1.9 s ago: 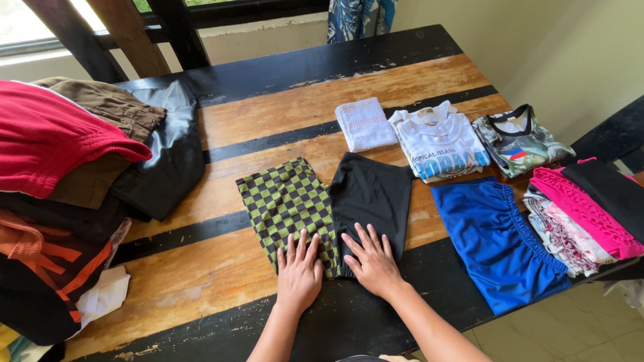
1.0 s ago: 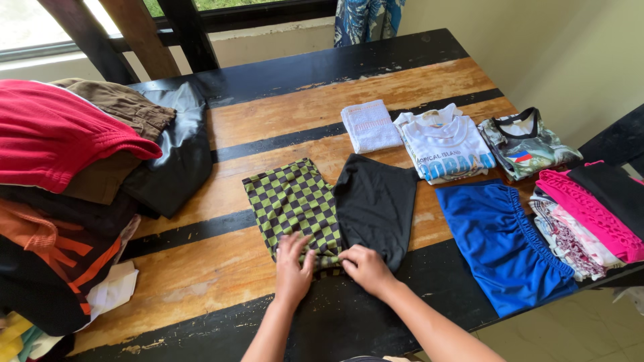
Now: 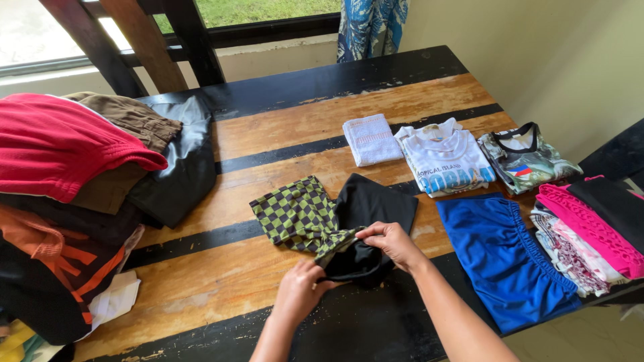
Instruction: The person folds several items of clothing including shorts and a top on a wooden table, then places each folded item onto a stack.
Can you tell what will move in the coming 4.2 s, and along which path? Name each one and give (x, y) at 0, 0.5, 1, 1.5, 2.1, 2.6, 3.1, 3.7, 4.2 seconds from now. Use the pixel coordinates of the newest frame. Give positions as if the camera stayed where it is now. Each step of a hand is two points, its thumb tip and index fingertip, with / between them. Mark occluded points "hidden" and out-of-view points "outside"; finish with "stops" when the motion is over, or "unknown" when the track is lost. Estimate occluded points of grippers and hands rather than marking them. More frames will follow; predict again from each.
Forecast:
green checkered and black shorts: (335, 225) (336, 230) (335, 244) (339, 245) (349, 263) (345, 272) (346, 276) (348, 177) (356, 218)
left hand: (332, 283)/(321, 279) (296, 249)/(284, 250) (298, 243)/(290, 239) (299, 235)/(295, 228) (285, 213)/(289, 220) (299, 221)/(298, 216) (301, 227)/(299, 221) (308, 194)/(298, 189) (303, 272)/(312, 265)
right hand: (366, 240)/(359, 236) (394, 222)/(386, 222) (368, 239)/(365, 240) (377, 227)/(379, 225) (419, 204)/(410, 205) (389, 221)/(392, 220) (383, 224)/(391, 222) (390, 193)/(403, 189) (394, 273)/(395, 268)

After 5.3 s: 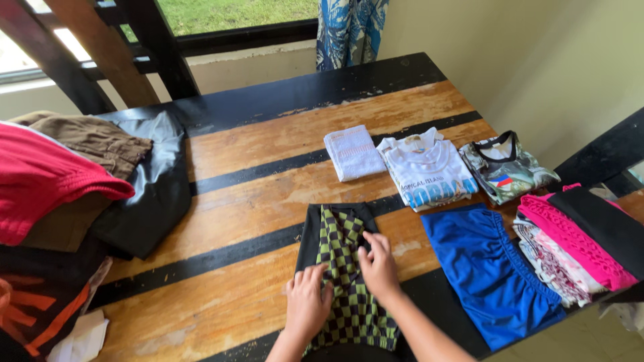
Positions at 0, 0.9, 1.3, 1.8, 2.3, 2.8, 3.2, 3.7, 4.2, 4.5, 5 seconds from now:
green checkered and black shorts: (344, 282) (348, 263) (347, 253) (345, 252) (345, 249) (345, 246) (350, 256) (350, 277) (348, 272) (348, 269) (344, 253)
left hand: (331, 287)/(327, 267) (350, 263)/(337, 264) (341, 220)/(344, 208) (324, 226)/(327, 211) (317, 209)/(312, 202) (315, 201)/(315, 189) (335, 228)/(333, 226) (358, 253)/(347, 248) (309, 233)/(317, 231) (312, 215)/(311, 222) (313, 203)/(310, 201)
right hand: (361, 250)/(365, 234) (367, 217)/(355, 204) (346, 219)/(351, 214) (363, 217)/(365, 212) (358, 205)/(366, 204) (361, 199)/(361, 190) (370, 226)/(369, 229) (353, 248)/(352, 251) (387, 236)/(377, 237) (392, 226)/(389, 228) (378, 191)/(373, 199)

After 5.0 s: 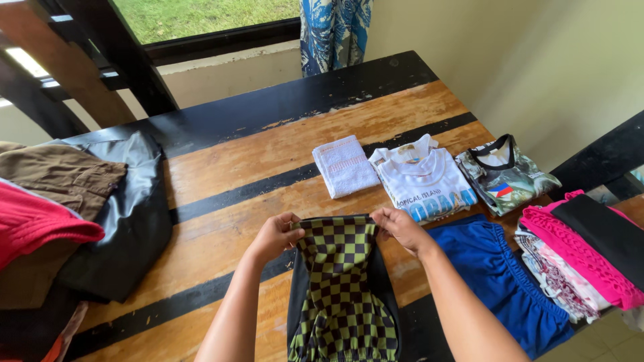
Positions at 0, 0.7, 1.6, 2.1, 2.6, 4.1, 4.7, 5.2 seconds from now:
green checkered and black shorts: (341, 290) (339, 283) (340, 293) (320, 310) (310, 309) (323, 326) (315, 321) (306, 330)
left hand: (305, 232)/(301, 230) (302, 223)/(302, 220) (316, 355)/(280, 317) (238, 323)/(244, 291) outside (242, 316)/(235, 333) (226, 309)/(228, 317) (267, 319)/(252, 295)
right hand: (374, 216)/(369, 224) (361, 203)/(366, 210) (381, 282)/(388, 287) (363, 334)/(368, 337) (394, 287)/(397, 291) (362, 251)/(368, 251) (359, 236)/(363, 244) (317, 316)/(322, 286)

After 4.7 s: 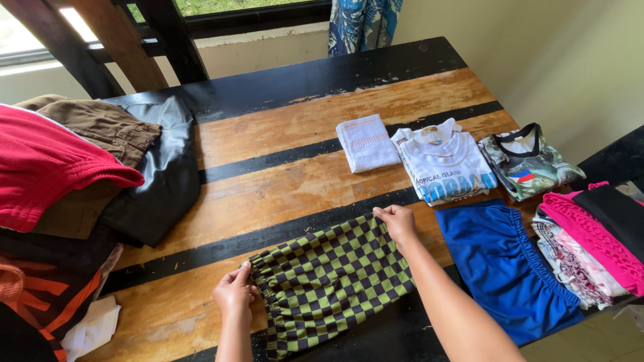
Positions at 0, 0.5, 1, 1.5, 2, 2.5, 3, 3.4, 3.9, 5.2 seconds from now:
green checkered and black shorts: (328, 282) (320, 286) (323, 283) (325, 290) (328, 292) (324, 303) (327, 294) (333, 273) (331, 271) (324, 283)
left hand: (248, 262)/(248, 271) (285, 274)/(272, 251) (269, 295)/(260, 276) outside/(268, 344) (267, 350)/(268, 337) outside/(266, 358) (291, 286)/(294, 283) (307, 226)/(302, 232) (295, 225)/(290, 234) (309, 312)/(304, 279)
right hand: (375, 209)/(378, 217) (332, 275)/(338, 248) (342, 306)/(327, 288) outside outside/(325, 359) outside/(323, 356) (375, 309)/(368, 300) (379, 241)/(378, 237) (376, 238)/(389, 233) (337, 308)/(353, 279)

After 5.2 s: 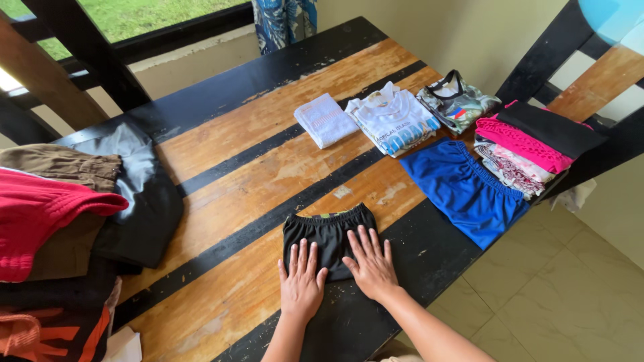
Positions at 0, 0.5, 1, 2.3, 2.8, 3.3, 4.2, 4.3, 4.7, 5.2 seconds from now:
green checkered and black shorts: (330, 242) (333, 248) (336, 251) (474, 188) (474, 186) (470, 182) stops
left hand: (325, 271)/(312, 245) (302, 279)/(286, 283) (294, 263)/(299, 257) (430, 172)/(425, 175) (429, 169)/(426, 170) (392, 181)/(390, 179) (203, 332)/(197, 328) (175, 352)/(159, 352) outside outside
right hand: (347, 260)/(353, 232) (366, 253)/(382, 246) (369, 267)/(361, 263) (497, 205)/(492, 198) (500, 206)/(503, 198) (459, 200)/(476, 173) (261, 352)/(256, 348) (240, 361)/(235, 357) outside outside

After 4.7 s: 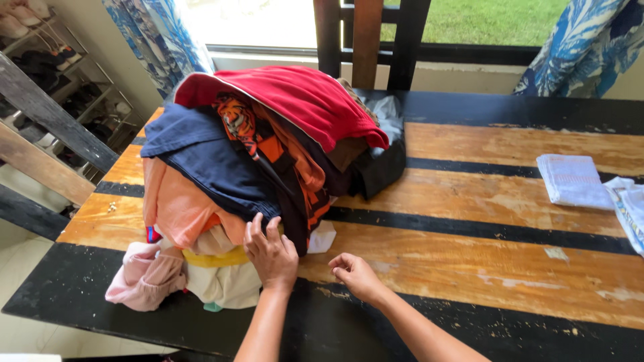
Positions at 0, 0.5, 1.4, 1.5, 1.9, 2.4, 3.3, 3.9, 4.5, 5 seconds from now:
navy blue shorts: (209, 161) (216, 159) (366, 276) (390, 278) (509, 317) (580, 196) (519, 258) (524, 252) (546, 251) (551, 247)
left hand: (285, 235)/(278, 217) (290, 214)/(276, 205) (429, 253)/(434, 258) (444, 247)/(449, 244) (485, 246)/(480, 238) (527, 215)/(525, 206) (515, 339)/(505, 291) (503, 314)/(495, 296) (528, 288)/(524, 268) (550, 280)/(541, 269)
right hand: (334, 269)/(332, 266) (330, 266)/(327, 263) (434, 276)/(432, 255) (455, 289)/(450, 268) (590, 306)/(575, 290) outside (518, 345)/(519, 307) (529, 320)/(530, 298) (564, 296)/(574, 282) (555, 291)/(560, 280)

